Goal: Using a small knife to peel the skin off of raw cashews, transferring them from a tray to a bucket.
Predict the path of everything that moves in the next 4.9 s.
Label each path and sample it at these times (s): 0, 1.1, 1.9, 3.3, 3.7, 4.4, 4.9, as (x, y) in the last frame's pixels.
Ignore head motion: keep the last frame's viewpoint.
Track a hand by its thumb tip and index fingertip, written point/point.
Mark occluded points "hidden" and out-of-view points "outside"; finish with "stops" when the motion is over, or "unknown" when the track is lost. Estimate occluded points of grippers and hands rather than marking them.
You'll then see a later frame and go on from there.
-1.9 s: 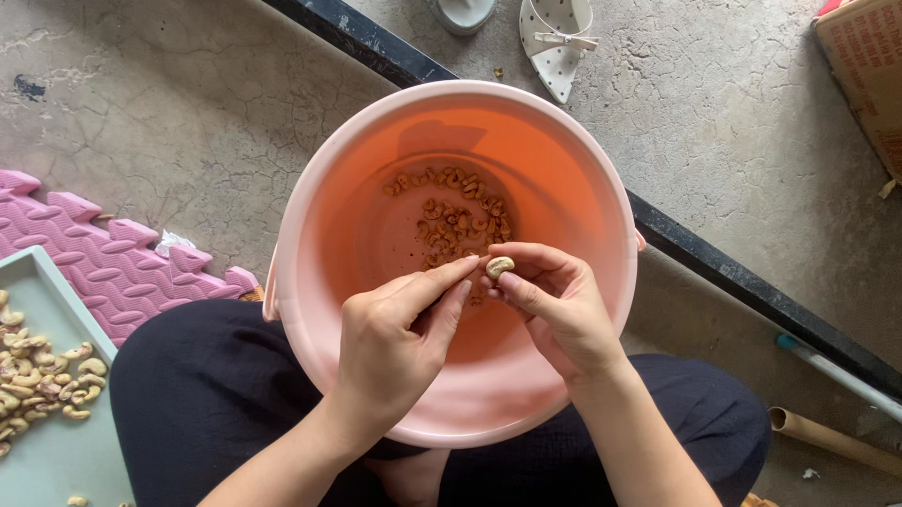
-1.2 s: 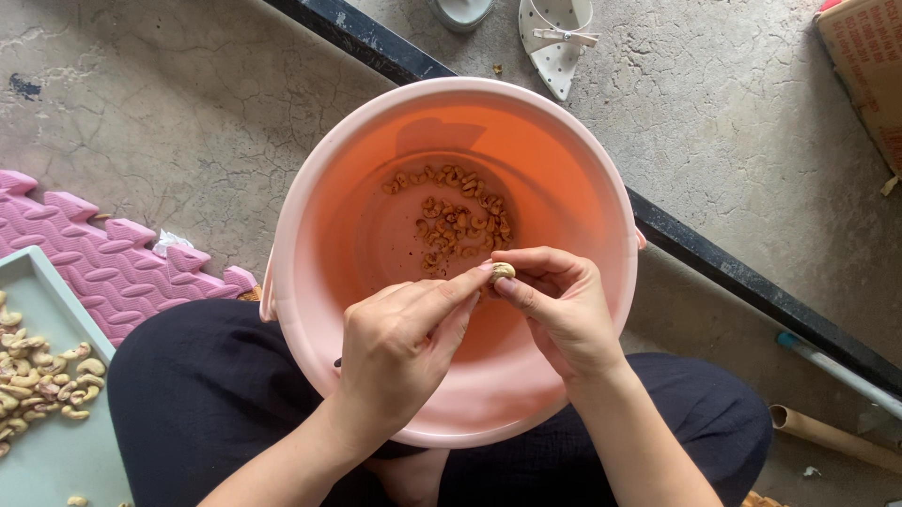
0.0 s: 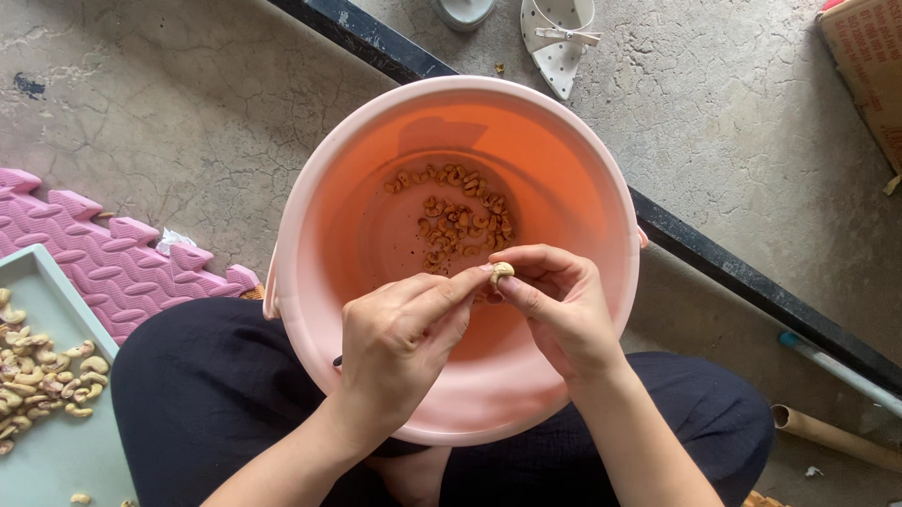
right hand: (501, 284)/(495, 260) (511, 280)/(494, 245) (514, 270)/(480, 259) (505, 290)/(500, 262) stops

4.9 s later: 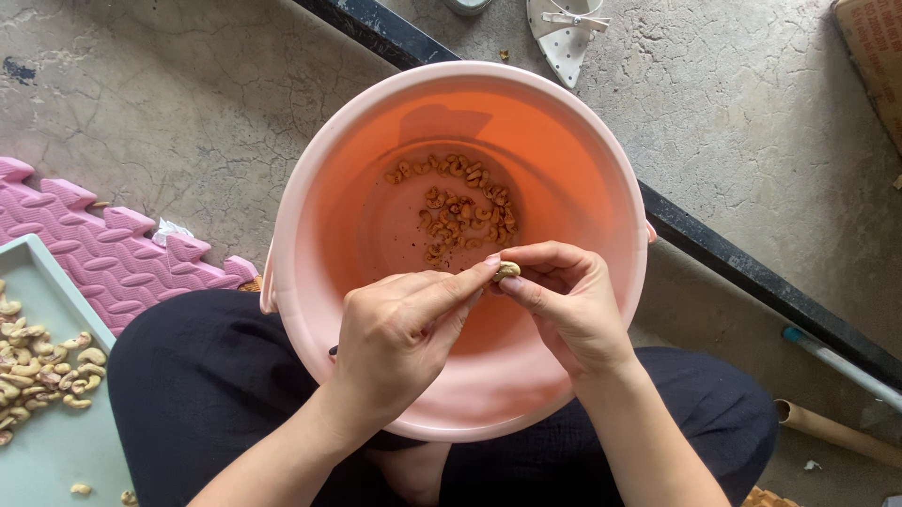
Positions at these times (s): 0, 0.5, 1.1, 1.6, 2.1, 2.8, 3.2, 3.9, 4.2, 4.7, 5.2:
left hand: (473, 293)/(493, 259) (476, 291)/(495, 259) (474, 290)/(491, 261) (466, 281)/(473, 262) (474, 289)/(487, 257) (469, 291)/(488, 257) (469, 291)/(490, 258) (473, 295)/(489, 266) (474, 293)/(489, 269) (473, 293)/(491, 263) (479, 297)/(497, 268)
right hand: (505, 285)/(505, 256) (505, 286)/(507, 259) (506, 287)/(502, 261) (517, 275)/(503, 250) stops

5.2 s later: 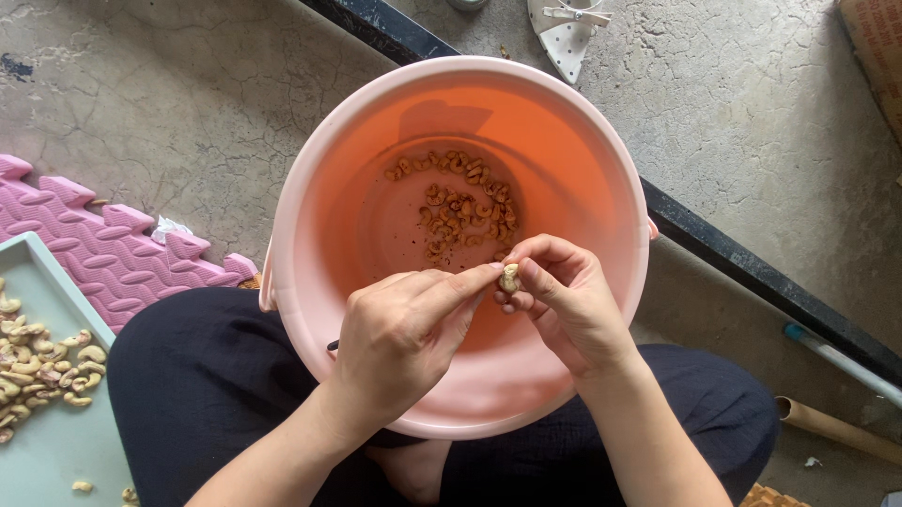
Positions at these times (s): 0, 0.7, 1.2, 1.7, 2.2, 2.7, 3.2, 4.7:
pale cashew: (509, 277) (507, 280) (507, 257) (512, 267) (513, 268) (511, 270) stops
left hand: (480, 293)/(498, 264) (468, 293)/(494, 265) (470, 284)/(471, 267) (478, 290)/(499, 259) (477, 291)/(500, 258) (464, 283)/(494, 259) (464, 284)/(483, 257) (473, 289)/(496, 259)
right hand: (523, 269)/(512, 266) (518, 267)/(509, 273) (521, 259)/(507, 234) (516, 275)/(512, 256) (516, 279)/(515, 256) (512, 277)/(512, 263) (514, 277)/(500, 249) (501, 294)/(504, 254)

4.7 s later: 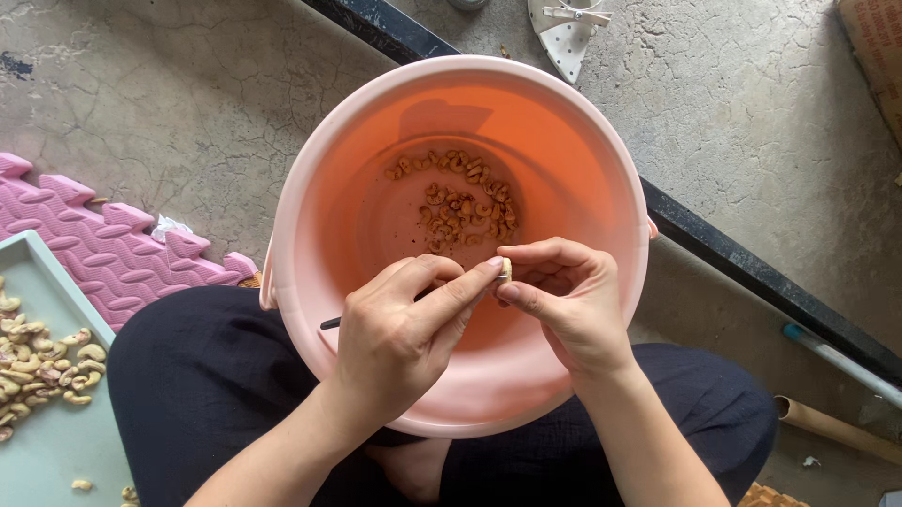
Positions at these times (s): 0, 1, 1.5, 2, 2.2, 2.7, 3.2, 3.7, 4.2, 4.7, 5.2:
small black-handled knife: (414, 297) (409, 298) (414, 298) (413, 298) (413, 299) (411, 299) (413, 299) (412, 298) (419, 291) (397, 279) (402, 286)
pale cashew: (505, 269) (498, 272) (506, 268) (506, 271) (505, 272) (503, 274) (503, 271) (503, 272) (493, 273) (483, 279) (487, 267)
left hand: (473, 288)/(497, 258) (459, 277)/(486, 245) (472, 288)/(496, 259) (471, 286)/(497, 262) (474, 286)/(497, 264) (469, 284)/(495, 264) (473, 289)/(498, 261) (472, 287)/(494, 263) (472, 273)/(459, 284) (449, 258)/(444, 258) (465, 269)/(453, 281)
right hand: (502, 293)/(504, 253) (495, 294)/(499, 253) (497, 289)/(505, 255) (496, 292)/(506, 256) (496, 291)/(505, 256) (494, 295)/(503, 259) (495, 291)/(501, 255) (494, 293)/(502, 259) (488, 295)/(497, 257) (484, 297)/(480, 245) (502, 273)/(478, 253)

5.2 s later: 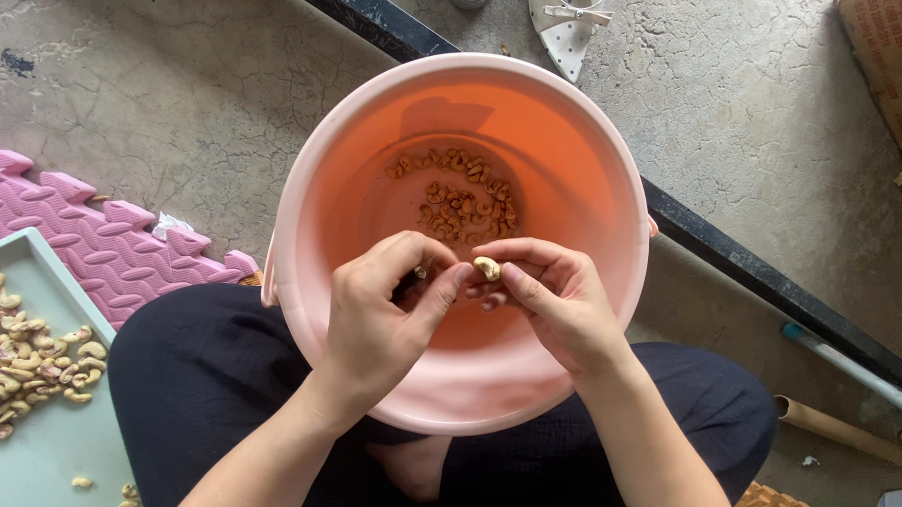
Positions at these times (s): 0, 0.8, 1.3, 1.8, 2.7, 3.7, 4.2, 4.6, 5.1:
small black-handled knife: (403, 284) (423, 269) (179, 399) (32, 478) (453, 279) (420, 305) (416, 309) (421, 308) (426, 308)
pale cashew: (488, 266) (472, 239) (339, 325) outside stops
cashew with brown skin patches: hidden hidden hidden hidden (520, 274) (517, 256) (513, 256) stops
left hand: (466, 267)/(454, 279) (460, 248)/(456, 238) unknown
right hand: (502, 272)/(479, 252) (486, 239)/(451, 238) (505, 246)/(493, 235) (490, 222)/(484, 233) (533, 279)/(512, 259) (524, 272)/(516, 235) (514, 275)/(516, 242) (513, 272)/(521, 246) (517, 267)/(517, 232)

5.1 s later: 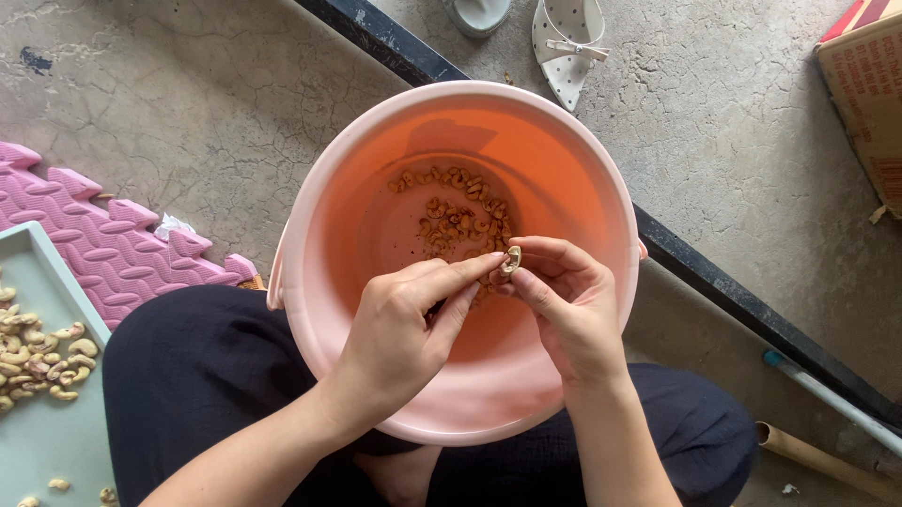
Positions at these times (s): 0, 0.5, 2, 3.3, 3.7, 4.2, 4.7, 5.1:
right hand: (515, 277)/(515, 245) (519, 284)/(507, 246) (518, 278)/(510, 252) (512, 279)/(502, 262) stops

